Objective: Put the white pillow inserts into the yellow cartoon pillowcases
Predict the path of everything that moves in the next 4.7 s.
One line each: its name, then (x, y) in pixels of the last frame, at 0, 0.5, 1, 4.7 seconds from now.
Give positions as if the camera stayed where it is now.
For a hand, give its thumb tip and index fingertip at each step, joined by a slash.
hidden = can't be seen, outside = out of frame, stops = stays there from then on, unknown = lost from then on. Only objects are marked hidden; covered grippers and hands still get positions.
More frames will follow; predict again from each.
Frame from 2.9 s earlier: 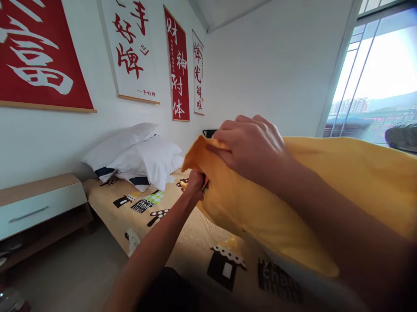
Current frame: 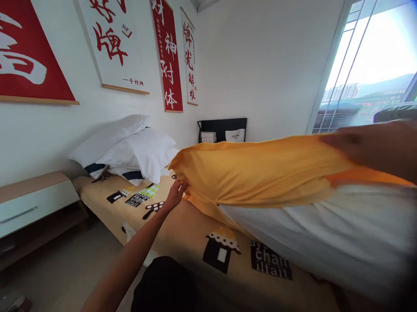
yellow cartoon pillowcase: (261, 173) (245, 170) (222, 177) (186, 197)
white pillow insert with navy patch: (332, 234) hidden hidden (257, 199)
left hand: (188, 183)/(191, 185) (190, 175)/(190, 179) (207, 165)/(206, 169) unknown

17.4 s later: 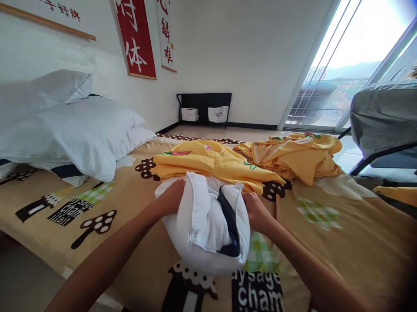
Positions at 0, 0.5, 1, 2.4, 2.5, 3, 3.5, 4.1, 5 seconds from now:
white pillow insert with navy patch: (207, 221) (209, 205) (213, 199) (206, 224) (206, 224) (205, 202) (217, 203) (221, 203) (220, 204)
right hand: (232, 208)/(240, 211) (228, 188)/(240, 195) (227, 180)/(227, 182) (217, 188)/(221, 196) (218, 187)/(221, 195) (201, 216)/(219, 169) (223, 178)/(235, 157) (224, 185)/(223, 172) (227, 191)/(216, 176)

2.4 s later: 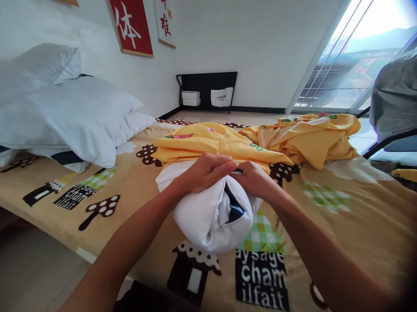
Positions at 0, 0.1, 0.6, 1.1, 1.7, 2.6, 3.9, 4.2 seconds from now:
yellow cartoon pillowcase: (212, 143) (212, 143) (212, 143) (212, 143) (212, 143) (206, 140) (200, 140) (200, 138)
white pillow insert with navy patch: (210, 208) (210, 208) (209, 186) (221, 187) (226, 187) (225, 188) (235, 173) (238, 171)
left hand: (238, 163)/(218, 176) (239, 165)/(218, 178) (233, 133)/(214, 147) (234, 129)/(229, 145) (226, 136)/(227, 148) (198, 154)/(197, 150) (185, 159)/(181, 161) (187, 163)/(188, 166)
right hand: (222, 172)/(225, 180) (223, 171)/(225, 178) (205, 200)/(226, 149) (228, 160)/(243, 138) (230, 168)/(228, 155) (233, 174)/(220, 159) (242, 152)/(234, 143) (253, 146)/(247, 139)

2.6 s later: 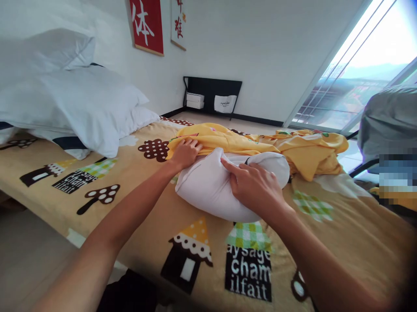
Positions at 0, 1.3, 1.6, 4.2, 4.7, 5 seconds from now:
yellow cartoon pillowcase: (212, 140) (205, 140) (206, 138) (186, 107) (181, 110) (185, 105)
white pillow insert with navy patch: (225, 186) (235, 175) (238, 172) hidden (308, 110) (265, 124)
left hand: (201, 154)/(200, 150) (188, 157)/(184, 158) (191, 160)/(190, 163) (198, 134)/(194, 141) (198, 135)/(192, 140) unknown
right hand: (234, 174)/(223, 160) (244, 156)/(236, 147) (254, 151)/(248, 145) unknown

